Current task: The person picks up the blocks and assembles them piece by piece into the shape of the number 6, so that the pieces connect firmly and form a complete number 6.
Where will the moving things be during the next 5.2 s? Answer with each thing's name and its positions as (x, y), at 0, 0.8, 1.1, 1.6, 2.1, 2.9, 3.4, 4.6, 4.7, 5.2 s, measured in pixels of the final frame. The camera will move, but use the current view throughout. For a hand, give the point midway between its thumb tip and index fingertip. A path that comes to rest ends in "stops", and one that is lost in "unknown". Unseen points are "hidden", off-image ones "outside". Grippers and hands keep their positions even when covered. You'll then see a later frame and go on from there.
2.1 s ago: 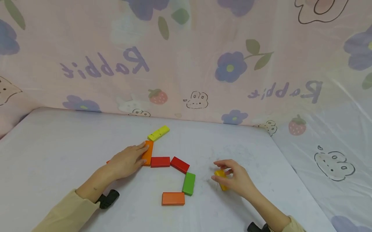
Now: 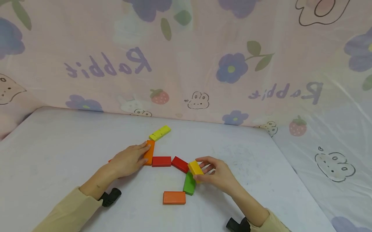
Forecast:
yellow rectangular block: (196, 171) (172, 174) (164, 176) (155, 181) (153, 185) stops
right hand: (196, 170) (172, 176) (164, 177) (154, 182) (152, 186) (157, 181) (178, 173) (190, 177) stops

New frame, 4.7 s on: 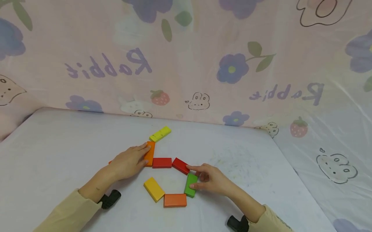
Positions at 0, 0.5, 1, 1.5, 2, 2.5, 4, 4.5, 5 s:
dark orange rectangular block: hidden hidden (120, 173) (120, 173) (118, 167) (119, 167) (141, 172) (141, 176) (143, 175)
left hand: (149, 156) (150, 156) (147, 156) (133, 163) (120, 171) (117, 172) (141, 176) (140, 180) (143, 178)

